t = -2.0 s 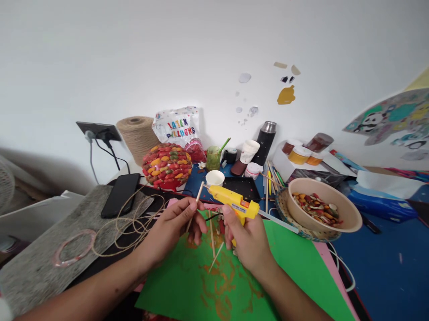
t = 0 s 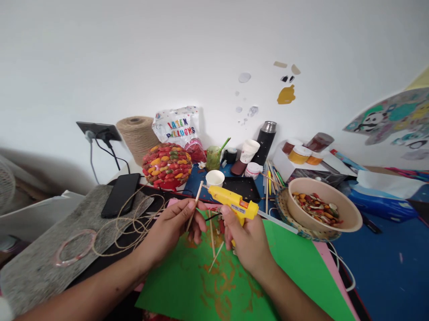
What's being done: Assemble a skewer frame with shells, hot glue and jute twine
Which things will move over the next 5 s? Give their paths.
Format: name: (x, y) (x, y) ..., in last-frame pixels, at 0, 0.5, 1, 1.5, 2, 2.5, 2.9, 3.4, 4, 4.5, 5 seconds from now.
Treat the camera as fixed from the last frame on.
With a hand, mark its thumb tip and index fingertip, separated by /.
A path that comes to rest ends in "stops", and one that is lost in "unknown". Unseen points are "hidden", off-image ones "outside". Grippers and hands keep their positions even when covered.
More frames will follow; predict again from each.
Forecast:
right hand: (222, 205)/(228, 235) (224, 204)/(230, 235) (225, 203)/(231, 236) (224, 205)/(228, 235) (223, 206)/(227, 235) (224, 205)/(228, 235) (225, 205)/(229, 237) (225, 205)/(229, 237) (223, 205)/(226, 232) (222, 205)/(225, 229) (222, 204)/(222, 224)

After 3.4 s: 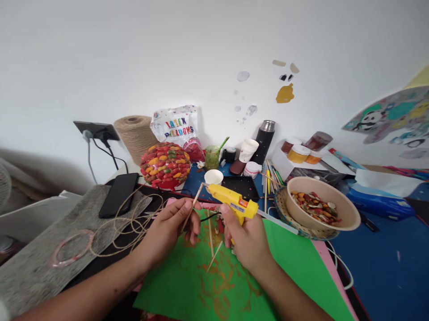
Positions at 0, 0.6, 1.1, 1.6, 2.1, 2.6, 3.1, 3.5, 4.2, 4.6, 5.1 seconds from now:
right hand: (223, 204)/(227, 236) (221, 205)/(224, 232) (220, 204)/(224, 229) (220, 204)/(220, 224) (220, 205)/(214, 217) (219, 206)/(217, 225) (220, 206)/(216, 223) (220, 205)/(215, 223) (219, 207)/(216, 226) (219, 206)/(216, 225) (217, 208)/(213, 222)

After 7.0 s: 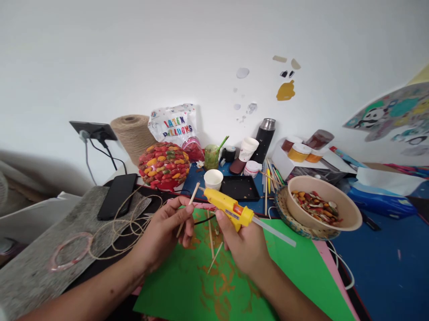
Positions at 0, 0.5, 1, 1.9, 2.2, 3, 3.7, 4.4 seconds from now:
yellow hot glue gun: (229, 208) (234, 203) (250, 191) (243, 188) (242, 188) (244, 192) stops
short wooden skewer: (188, 209) (168, 191) (155, 191) (139, 184) (142, 186) (130, 168) (145, 174) (185, 201)
left hand: (196, 203)/(192, 210) (175, 187)/(171, 199) (164, 186)/(162, 200) (144, 178)/(149, 189) (148, 179)/(151, 192) (139, 163)/(137, 172) (151, 170)/(152, 177) (192, 202)/(190, 209)
right hand: (217, 211)/(221, 233) (222, 205)/(220, 224) (245, 189)/(236, 197) (238, 176)/(238, 197) (243, 180)/(247, 198) (208, 235)/(211, 245) (192, 210)/(192, 208) (192, 207)/(200, 213)

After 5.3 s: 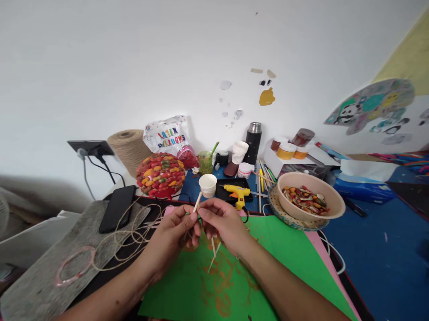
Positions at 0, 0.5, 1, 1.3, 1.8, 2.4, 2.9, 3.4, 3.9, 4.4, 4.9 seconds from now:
short wooden skewer: (194, 211) (194, 212) (187, 208) (184, 206) (187, 207) (182, 206) (179, 208) (182, 207) (189, 209) stops
loose length of jute twine: (133, 237) (134, 237) (123, 237) (118, 237) (117, 235) (114, 237) (117, 237) (119, 236) (127, 234) stops
left hand: (200, 212)/(197, 220) (200, 213)/(199, 219) (190, 207)/(194, 204) (189, 206)/(193, 207) (191, 207)/(196, 209) (189, 206)/(194, 204) (193, 209)/(193, 211) (189, 204)/(194, 209) (192, 209)/(202, 210) (195, 210)/(203, 215) (195, 210)/(201, 218)
right hand: (197, 208)/(198, 211) (196, 210)/(199, 213) (206, 202)/(209, 208) (206, 202)/(210, 210) (201, 205)/(204, 210) (198, 208)/(204, 212) (196, 210)/(200, 214) (201, 205)/(202, 212) (199, 210)/(200, 217) stops

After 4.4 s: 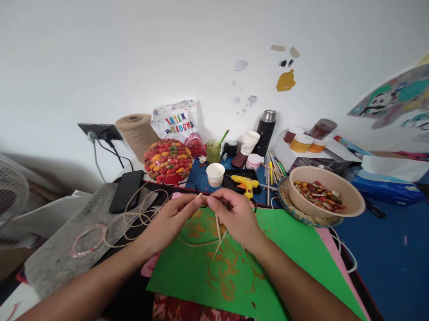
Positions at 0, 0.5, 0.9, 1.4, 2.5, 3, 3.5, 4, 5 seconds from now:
short wooden skewer: (197, 198) (198, 198) (199, 200) hidden (196, 209) (193, 216) (199, 205) (200, 204) (194, 198)
left hand: (203, 198)/(210, 204) (204, 198)/(209, 206) (201, 197)/(200, 216) (199, 195)/(186, 219) (203, 198)/(188, 220) (205, 198)/(199, 220) (205, 207)/(202, 194) (201, 207)/(209, 199) (199, 200)/(201, 191)
right hand: (207, 198)/(208, 206) (206, 199)/(207, 207) (206, 200)/(205, 208) (203, 201)/(202, 208) (202, 206)/(200, 205) (202, 206)/(199, 206) (207, 197)/(205, 199) (207, 197)/(205, 198) (207, 194)/(204, 201)

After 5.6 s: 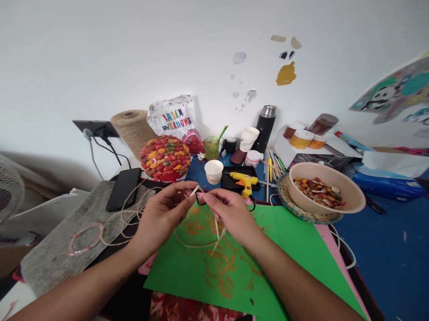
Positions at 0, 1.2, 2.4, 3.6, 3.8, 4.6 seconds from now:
short wooden skewer: (192, 195) (193, 196) (190, 207) (187, 207) (187, 207) (189, 211)
right hand: (201, 193)/(199, 203) (208, 189)/(203, 197) (206, 190)/(203, 199) (209, 187)/(205, 196) (208, 188)/(205, 198) (204, 192)/(201, 201)

